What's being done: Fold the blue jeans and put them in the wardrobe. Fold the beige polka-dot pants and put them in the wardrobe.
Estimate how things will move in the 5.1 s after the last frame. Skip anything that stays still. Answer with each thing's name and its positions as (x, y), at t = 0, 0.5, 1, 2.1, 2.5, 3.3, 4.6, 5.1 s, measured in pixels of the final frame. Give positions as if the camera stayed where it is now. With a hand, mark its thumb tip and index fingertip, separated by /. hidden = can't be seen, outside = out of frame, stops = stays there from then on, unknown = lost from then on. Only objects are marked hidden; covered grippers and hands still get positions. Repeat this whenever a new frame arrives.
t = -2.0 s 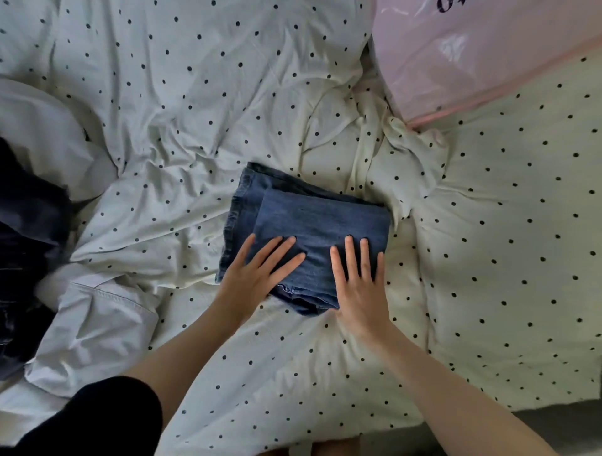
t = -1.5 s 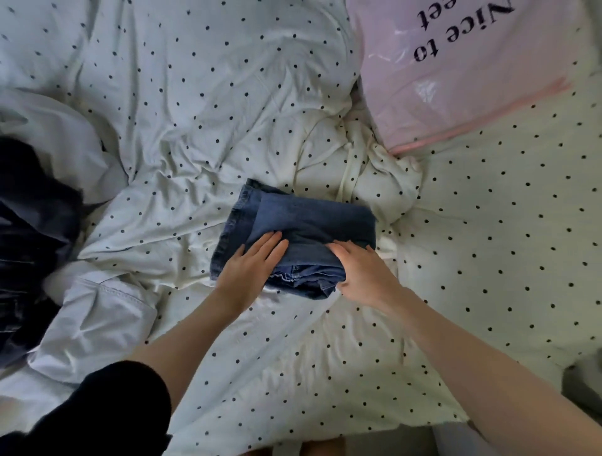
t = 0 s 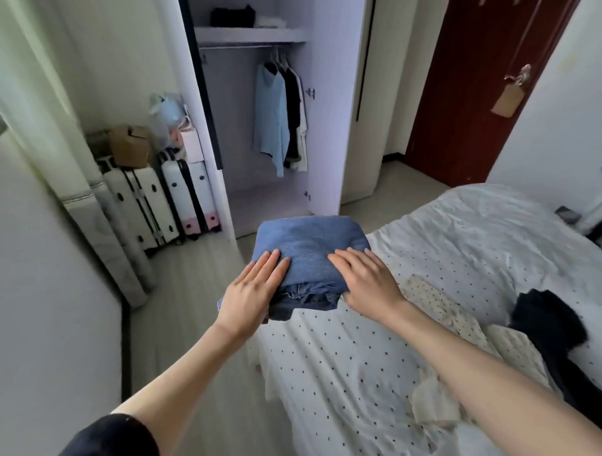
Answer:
folded blue jeans: (306, 261) (234, 148) (223, 127) (267, 20) outside (275, 12) (273, 14) hidden
left hand: (258, 318)/(280, 269) (231, 179)/(223, 153) (231, 121)/(244, 110) (267, 9)/outside outside (271, 27)/(272, 12) (307, 79)/(312, 77) (342, 120)/(350, 120)
right hand: (359, 299)/(340, 265) (261, 137)/(259, 148) (238, 116)/(237, 120) (272, 8)/(274, 3) outside (281, 26)/(274, 14) (311, 83)/(314, 80) (346, 124)/(355, 123)

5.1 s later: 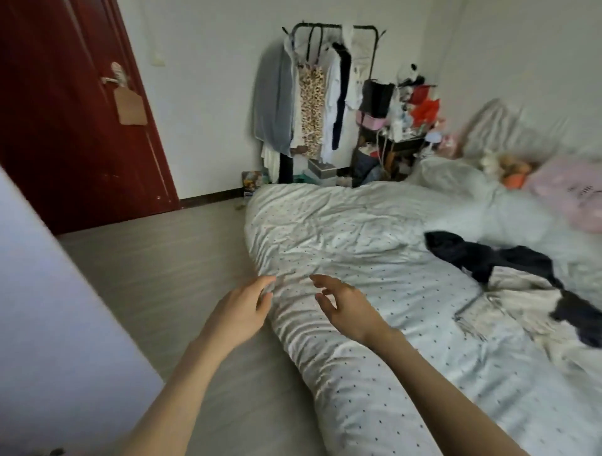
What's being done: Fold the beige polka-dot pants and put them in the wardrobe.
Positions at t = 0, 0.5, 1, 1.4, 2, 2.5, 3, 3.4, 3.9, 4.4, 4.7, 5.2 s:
beige polka-dot pants: (519, 306) (519, 306) (519, 306) (519, 306) (519, 306) (519, 306) (522, 305) (498, 325) (544, 315) (518, 328) (516, 328) (527, 322)
left hand: (271, 293)/(276, 276) (578, 377)/(586, 365) outside outside outside (570, 306)/(557, 284) (532, 291)/(527, 292) (567, 333)/(547, 314) (570, 304)/(581, 305) (575, 357)/(565, 349) (573, 372)/(550, 344) (579, 349)/(569, 341)
right hand: (317, 293)/(310, 273) outside outside outside outside outside/(594, 299) (576, 295)/(562, 281) (556, 320)/(553, 323) (589, 284)/(573, 284) (595, 348)/(572, 340) (582, 360)/(559, 344) (578, 354)/(560, 333)

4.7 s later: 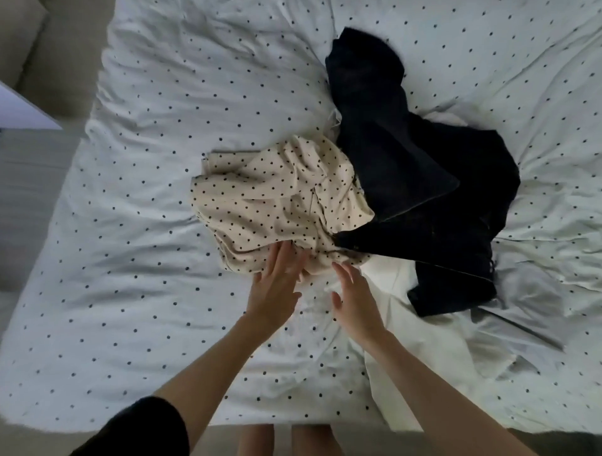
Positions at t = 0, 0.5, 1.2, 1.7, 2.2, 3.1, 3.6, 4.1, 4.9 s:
beige polka-dot pants: (280, 205) (282, 201) (292, 227) (333, 223) (357, 126) (324, 107) (346, 116) (366, 145) (361, 140)
left hand: (298, 288)/(304, 248) (279, 263)/(288, 250) (277, 214)/(313, 167) (291, 136)/(317, 99) outside outside outside (248, 59)/outside outside
right hand: (332, 288)/(333, 258) (313, 276)/(332, 244) (317, 189)/(321, 180) (383, 133)/(422, 114) outside outside outside outside outside

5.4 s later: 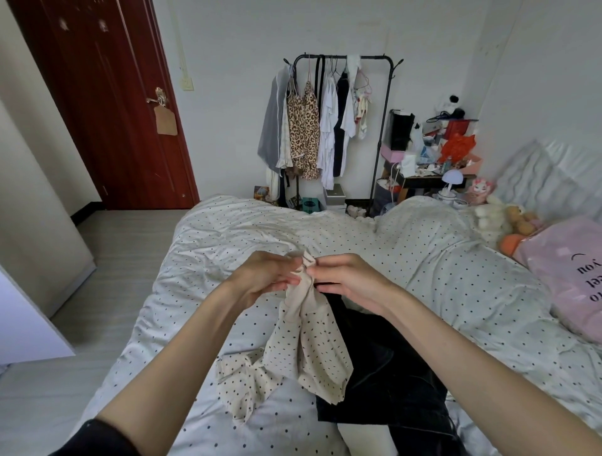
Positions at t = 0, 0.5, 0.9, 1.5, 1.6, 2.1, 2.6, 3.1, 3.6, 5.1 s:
beige polka-dot pants: (301, 343) (313, 337) (324, 320) (430, 340) (499, 363) outside outside outside outside outside
left hand: (304, 261)/(304, 266) (316, 277)/(323, 230) (323, 230)/(323, 227) (454, 235)/(462, 237) (524, 253)/(529, 256) outside outside outside outside outside/(536, 455)
right hand: (305, 274)/(299, 271) (329, 255)/(324, 252) (363, 215)/(359, 217) (520, 277)/(542, 283) (592, 304)/outside outside outside outside outside outside

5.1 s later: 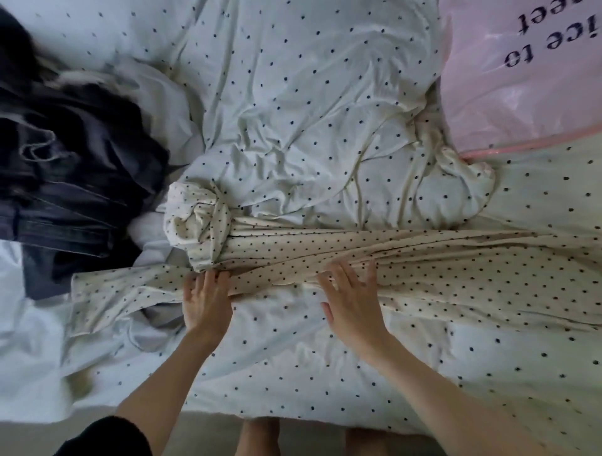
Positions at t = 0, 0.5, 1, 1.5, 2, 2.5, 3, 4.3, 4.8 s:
beige polka-dot pants: (376, 268) (319, 267) (435, 267) (439, 259) (386, 254) (322, 229) (311, 236) (295, 225) (297, 237)
left hand: (219, 298)/(221, 278) (217, 283)/(214, 286) (519, 151)/(518, 138) (354, 254)/(360, 236) (186, 240)/(217, 220) (145, 151)/(152, 142) (108, 220)/(101, 223) (91, 221)/(112, 222) (61, 261)/(80, 246)
right hand: (330, 312)/(327, 282) (243, 287)/(246, 280) (556, 188)/(568, 169) (471, 248)/(479, 219) (261, 261)/(259, 233) (222, 194)/(233, 196) (216, 246)/(229, 256) (228, 252)/(225, 241) (192, 288)/(185, 287)

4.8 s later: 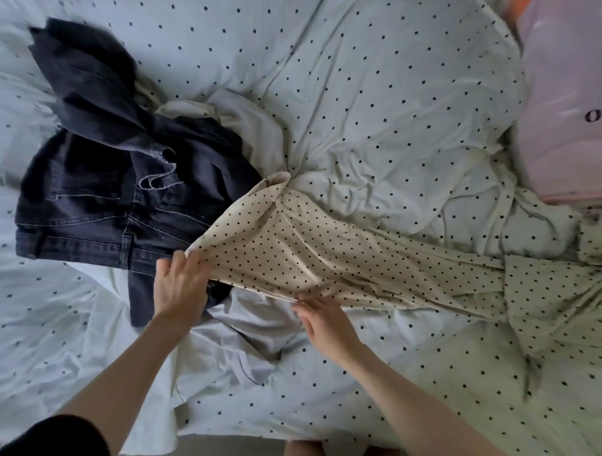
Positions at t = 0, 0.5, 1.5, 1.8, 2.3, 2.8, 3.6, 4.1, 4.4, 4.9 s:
beige polka-dot pants: (423, 275) (442, 275) (452, 274) (472, 280) (502, 286) (492, 284) (458, 268) (382, 254) (357, 256) (291, 241)
left hand: (182, 289)/(197, 273) (340, 326)/(358, 307) (394, 343)/(413, 324) (470, 331)/(482, 300) (512, 276)/(507, 266) (548, 248)/(532, 248) (320, 275)/(319, 257) (213, 294)/(231, 287) (203, 295)/(215, 274) (181, 242)/(182, 241)
right hand: (305, 317)/(298, 316) (429, 299)/(425, 291) (481, 235)/(469, 231) (592, 274)/(589, 256) outside (600, 267)/(588, 267) (435, 264)/(428, 250) (280, 241)/(284, 237) (246, 254)/(247, 243) (228, 143)/(226, 137)

